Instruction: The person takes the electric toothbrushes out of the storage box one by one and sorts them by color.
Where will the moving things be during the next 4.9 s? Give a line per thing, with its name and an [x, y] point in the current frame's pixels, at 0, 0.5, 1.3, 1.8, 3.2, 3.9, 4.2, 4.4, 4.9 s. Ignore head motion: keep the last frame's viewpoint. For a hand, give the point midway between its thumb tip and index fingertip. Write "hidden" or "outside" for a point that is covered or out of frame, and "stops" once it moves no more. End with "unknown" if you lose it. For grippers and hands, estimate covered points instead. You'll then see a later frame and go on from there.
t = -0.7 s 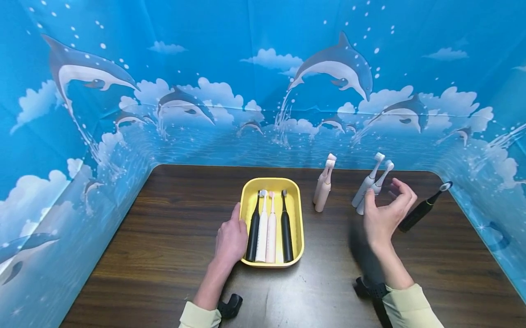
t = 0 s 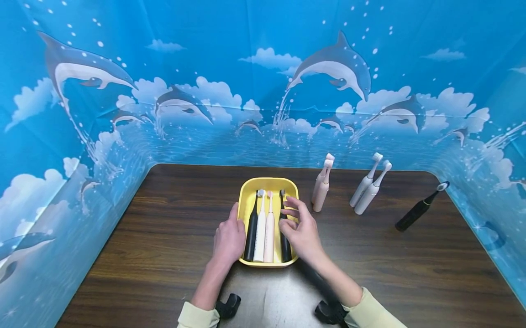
black electric toothbrush: [284, 232] [284, 232] [279, 230] [277, 228] [333, 206] [408, 211] [430, 220] [435, 220] [428, 217]
right hand: [278, 209] [269, 208] [269, 210] [268, 219] [326, 200] [407, 205] [430, 210] [435, 211] [427, 208]

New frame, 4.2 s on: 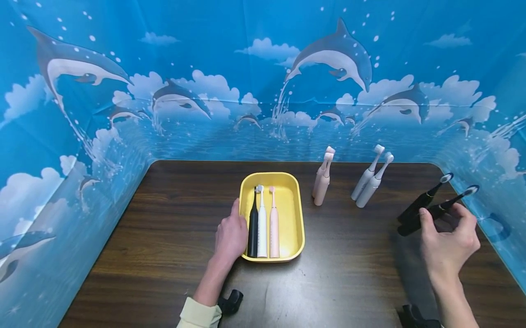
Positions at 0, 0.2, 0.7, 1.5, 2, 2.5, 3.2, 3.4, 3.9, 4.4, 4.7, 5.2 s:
pink electric toothbrush: [274, 225] [274, 225] [274, 225] [274, 225] [274, 225] [274, 225] [274, 225] [271, 225] [268, 223] [269, 214] [281, 201] [322, 192]
right hand: [432, 204] [439, 205] [430, 202] [426, 204] [442, 205] [319, 215] [266, 206] [264, 207] [258, 218] [259, 206] [272, 196] [312, 189]

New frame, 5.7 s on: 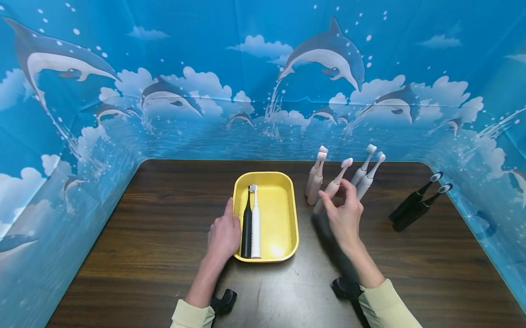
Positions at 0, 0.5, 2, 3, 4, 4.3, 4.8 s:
white electric toothbrush: [256, 225] [256, 225] [256, 225] [256, 225] [254, 211] [275, 195] [329, 190]
right hand: [322, 186] [317, 186] [309, 186] [252, 212] [247, 213] [267, 198] [317, 194]

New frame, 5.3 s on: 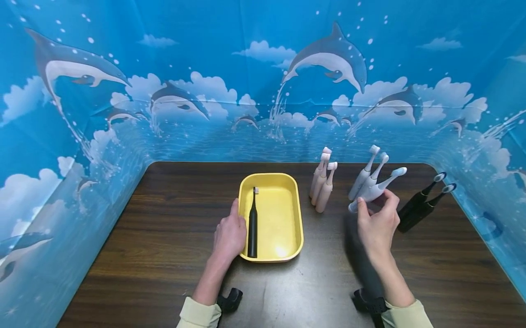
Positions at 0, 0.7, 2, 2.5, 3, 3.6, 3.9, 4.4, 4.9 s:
black electric toothbrush: [252, 225] [252, 225] [252, 225] [252, 225] [251, 224] [257, 208] [285, 197] [368, 212] [418, 221]
right hand: [364, 194] [367, 194] [308, 197] [256, 202] [246, 218] [250, 206] [280, 195] [361, 211] [412, 225]

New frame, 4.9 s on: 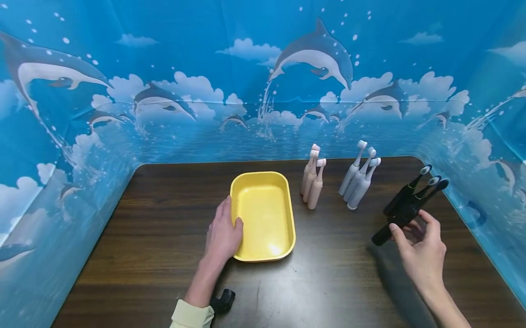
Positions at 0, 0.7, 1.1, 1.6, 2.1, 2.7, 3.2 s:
black electric toothbrush: [406, 215] [423, 216] [422, 212] stops
right hand: [400, 219] [414, 217] [414, 214] [412, 214] [412, 214] [407, 216] [424, 205]

